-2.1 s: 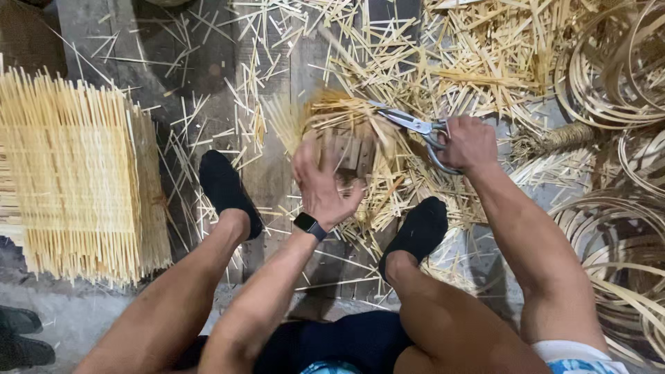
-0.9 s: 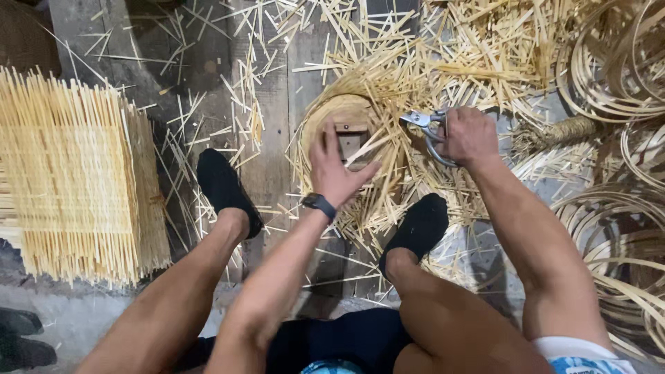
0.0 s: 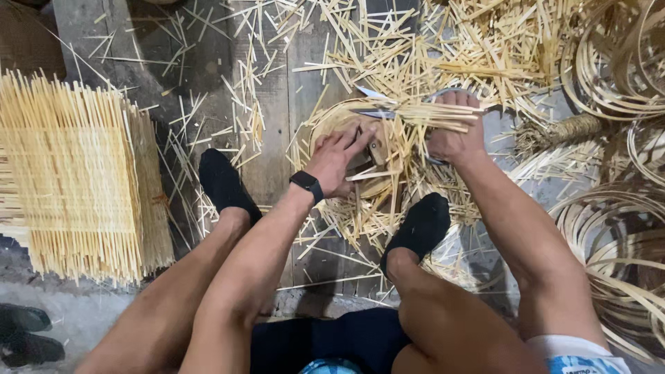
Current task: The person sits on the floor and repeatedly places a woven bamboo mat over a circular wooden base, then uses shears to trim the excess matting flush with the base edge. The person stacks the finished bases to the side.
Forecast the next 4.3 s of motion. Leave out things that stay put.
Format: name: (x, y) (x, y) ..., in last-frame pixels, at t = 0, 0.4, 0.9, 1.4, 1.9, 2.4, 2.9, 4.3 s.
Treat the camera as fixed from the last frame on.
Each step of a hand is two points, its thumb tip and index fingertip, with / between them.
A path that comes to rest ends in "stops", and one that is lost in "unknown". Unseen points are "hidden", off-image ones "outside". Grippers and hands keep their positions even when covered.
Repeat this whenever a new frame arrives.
metal shears: (407, 112) (490, 106) (491, 183) (494, 90) (488, 102) stops
round wooden base with handle: (353, 145) (356, 145) (357, 112) (351, 133) (379, 157) (378, 153) (377, 151) (401, 130)
round woven bamboo mat: (359, 108) (363, 102) hidden hidden hidden hidden hidden (390, 116)
left hand: (351, 188)/(374, 128) (339, 185)/(374, 133) (373, 135)/(342, 79) (314, 100)/(291, 87) (370, 111)/(366, 113) (331, 132)/(327, 134) (331, 143)/(329, 138) (365, 121)/(364, 112)
right hand: (434, 125)/(443, 110) (487, 120)/(503, 120) (488, 188)/(495, 184) (493, 112)/(510, 110) (417, 140)/(420, 143) (424, 159)/(429, 156) (424, 158)/(419, 159) (399, 152)/(400, 138)

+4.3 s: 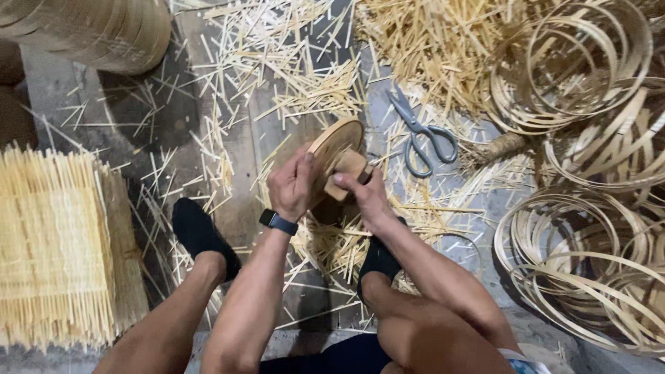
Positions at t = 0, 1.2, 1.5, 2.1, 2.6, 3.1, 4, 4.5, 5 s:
round wooden base with handle: (337, 161) (417, 159) (416, 159) (416, 157) (417, 158) (319, 181) (294, 199) stops
round woven bamboo mat: (326, 151) (101, 4) hidden hidden hidden hidden hidden hidden hidden
left hand: (303, 157)/(304, 150) (126, 88)/(119, 51) outside outside outside (290, 163)/(286, 157) unknown
right hand: (338, 180)/(341, 169) (409, 171)/(454, 134) (408, 171)/(456, 135) (409, 171)/(458, 134) (410, 171)/(458, 133) (365, 179)/(358, 163) unknown

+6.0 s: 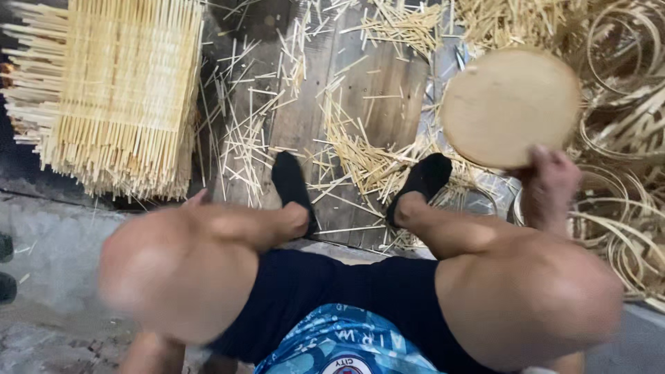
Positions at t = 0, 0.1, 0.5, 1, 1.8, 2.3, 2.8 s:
round wooden base with handle: (510, 108) (561, 139) (625, 227) (616, 242) (593, 229) (571, 249) (596, 194)
left hand: (233, 218)/(214, 200) (232, 230)/(216, 215) (222, 236)/(213, 227) (190, 249)/(183, 238) (182, 266)/(182, 272) (193, 246)/(193, 237) (184, 141)/(156, 121)
right hand: (535, 159)/(531, 173) (583, 200)/(573, 209) (634, 281)/(630, 277) (614, 288)/(612, 273) (599, 273)/(593, 270) (584, 288)/(579, 283) (576, 240)/(579, 234)

